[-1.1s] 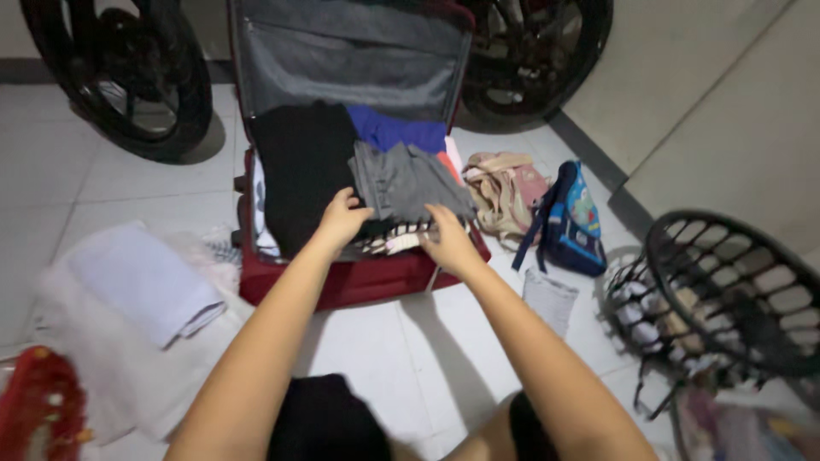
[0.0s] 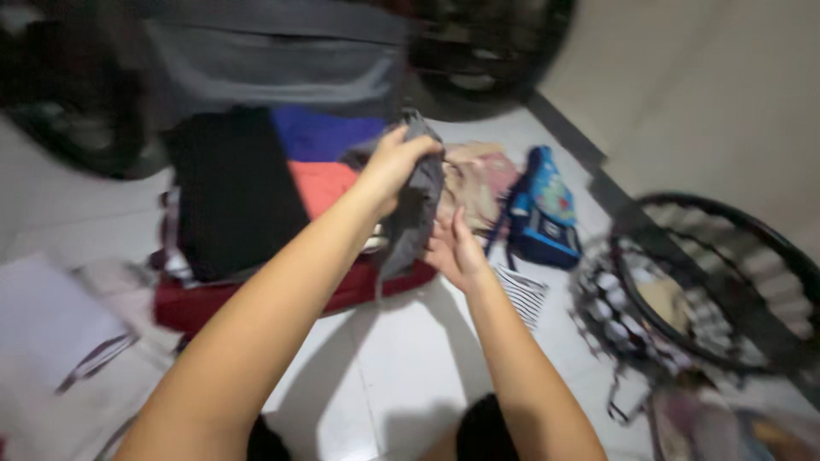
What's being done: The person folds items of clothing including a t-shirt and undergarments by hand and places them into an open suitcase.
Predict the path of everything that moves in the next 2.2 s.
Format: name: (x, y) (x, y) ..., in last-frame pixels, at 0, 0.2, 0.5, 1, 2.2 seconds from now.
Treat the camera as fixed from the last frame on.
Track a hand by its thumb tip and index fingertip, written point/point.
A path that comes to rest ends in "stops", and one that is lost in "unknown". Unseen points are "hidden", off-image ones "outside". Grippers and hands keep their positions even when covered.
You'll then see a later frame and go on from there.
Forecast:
folded gray shorts: (413, 199) (513, 238) (628, 272) (678, 313) (712, 307)
left hand: (434, 143)/(436, 139) (529, 203)/(533, 196) (578, 268)/(576, 233) (637, 330)/(619, 277) (469, 250)/(472, 216)
right hand: (464, 208)/(425, 205) (561, 221)/(503, 204) (652, 266)/(630, 257) (706, 301)/(698, 305) (527, 259)/(560, 229)

